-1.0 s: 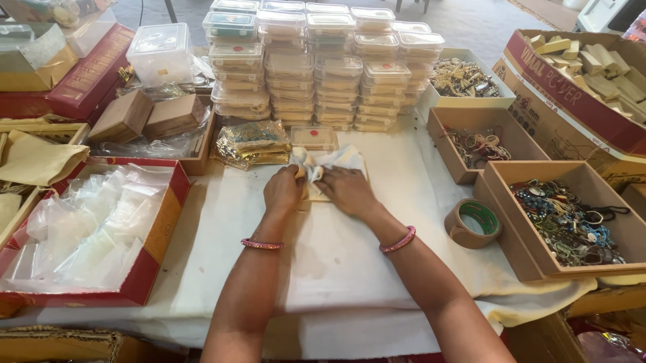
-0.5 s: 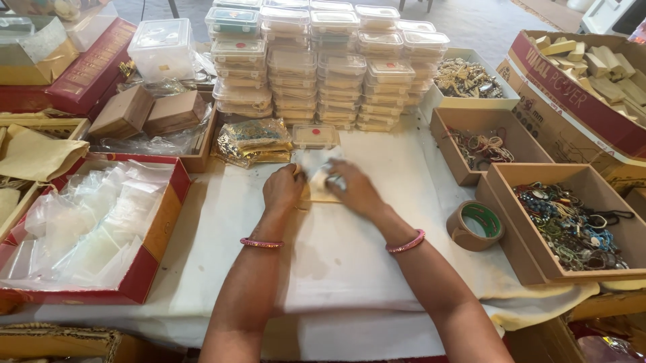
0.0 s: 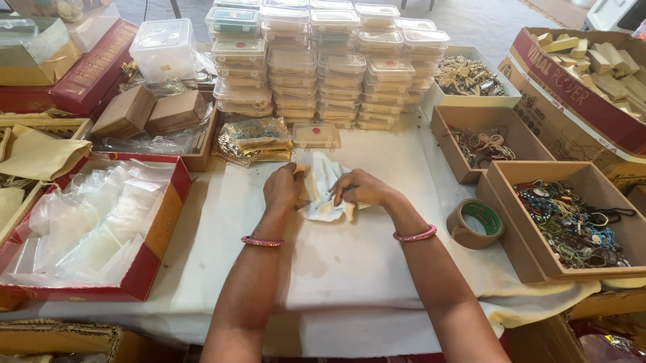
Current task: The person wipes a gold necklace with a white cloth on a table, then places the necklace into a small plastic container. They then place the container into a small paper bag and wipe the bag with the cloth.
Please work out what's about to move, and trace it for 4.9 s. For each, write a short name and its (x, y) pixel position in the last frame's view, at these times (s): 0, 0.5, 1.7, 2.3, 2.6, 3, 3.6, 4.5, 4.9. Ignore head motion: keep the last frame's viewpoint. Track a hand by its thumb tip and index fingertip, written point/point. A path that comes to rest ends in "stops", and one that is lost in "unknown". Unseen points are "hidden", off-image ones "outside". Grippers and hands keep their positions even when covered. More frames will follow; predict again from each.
white cloth: (324, 188) (325, 172) (335, 190) (327, 172) (324, 195) (373, 166) (345, 157) (335, 200) (319, 167)
small tan pouch: (302, 176) (320, 198) (317, 185) (322, 184) (324, 184) (328, 184) (326, 184) (311, 183) (319, 183)
right hand: (347, 199)/(337, 202) (334, 184)/(326, 175) (349, 195)/(343, 199) (331, 196)/(310, 190) (345, 201)/(332, 207) (368, 180)/(359, 184) (342, 178)/(342, 172) (358, 205)/(341, 207) (328, 188)/(322, 172)

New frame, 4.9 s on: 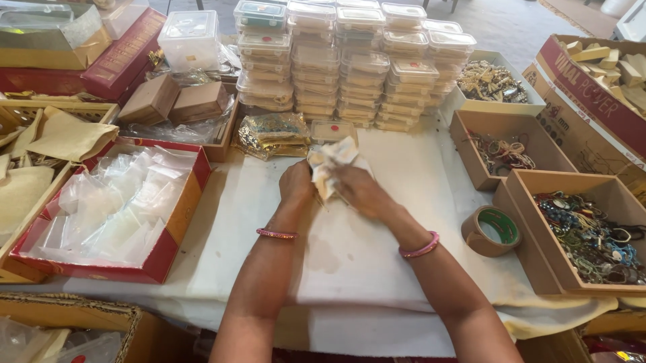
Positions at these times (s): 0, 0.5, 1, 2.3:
white cloth: (334, 163) (426, 141) (442, 160) (442, 160)
small tan pouch: (331, 180) (342, 180) (349, 179) (346, 168)
left hand: (316, 173)/(312, 168) (319, 167)/(309, 158) (333, 187)/(325, 187) (340, 192)/(341, 184)
right hand: (341, 184)/(335, 169) (402, 159)/(400, 148) (377, 167)/(372, 158) (354, 200)/(346, 178)

